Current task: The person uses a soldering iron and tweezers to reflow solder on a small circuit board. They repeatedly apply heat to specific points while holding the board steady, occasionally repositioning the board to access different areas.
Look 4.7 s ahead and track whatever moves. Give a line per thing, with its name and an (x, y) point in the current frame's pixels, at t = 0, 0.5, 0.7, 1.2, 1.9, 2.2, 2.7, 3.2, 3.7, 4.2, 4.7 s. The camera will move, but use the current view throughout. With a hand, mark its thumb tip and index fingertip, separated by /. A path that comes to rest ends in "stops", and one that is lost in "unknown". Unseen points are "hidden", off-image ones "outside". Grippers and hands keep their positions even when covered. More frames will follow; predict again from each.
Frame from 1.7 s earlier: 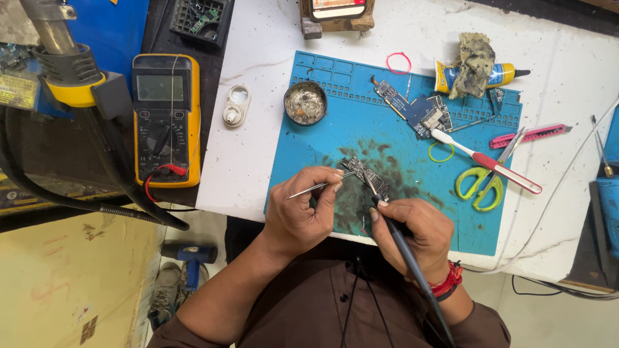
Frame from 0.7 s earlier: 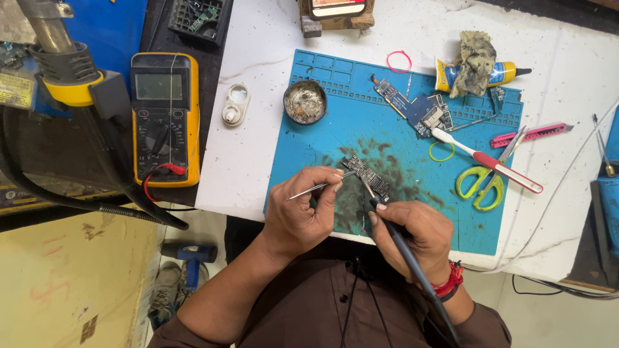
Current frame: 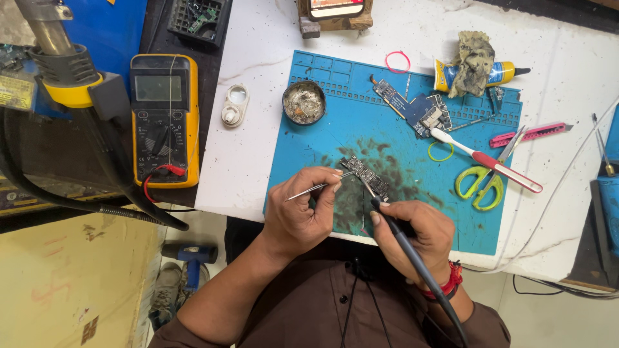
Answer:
gray soldering iron: (404, 242) (405, 241) (405, 242) (406, 239) (406, 237) (406, 236) (406, 239) (406, 241) (406, 243) (407, 243) (398, 208)
right hand: (376, 216)/(386, 207) (377, 212)/(386, 205) (375, 214)/(385, 206) (377, 212)/(387, 204) (379, 208)/(389, 200) (378, 208)/(389, 201) (377, 211)/(387, 203) (376, 213)/(386, 205) (375, 215)/(385, 207) (378, 215)/(386, 207) (382, 183)/(386, 164)

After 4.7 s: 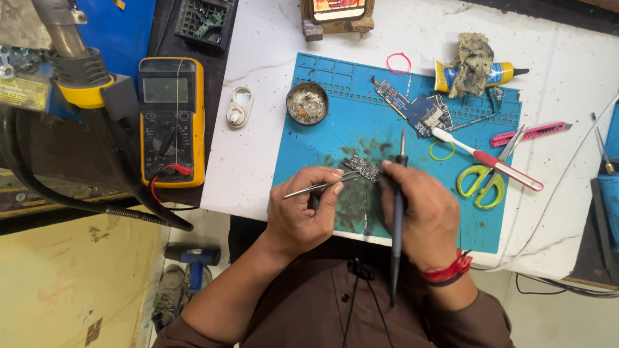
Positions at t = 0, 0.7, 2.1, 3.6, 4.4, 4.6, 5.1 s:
gray soldering iron: (399, 208) (395, 204) (427, 223) (411, 222) stops
metal tweezers: (319, 186) (295, 171) (326, 186) (312, 176) stops
small narrow circuit board: (366, 169) (364, 173) (383, 175) (350, 160) stops
left hand: (337, 184)/(332, 179) (319, 166)/(312, 158) (345, 184)/(340, 176) (331, 173)/(327, 167) stops
right hand: (383, 184)/(387, 165) (392, 183)/(386, 161) (401, 194)/(417, 173) (379, 200)/(387, 191) stops

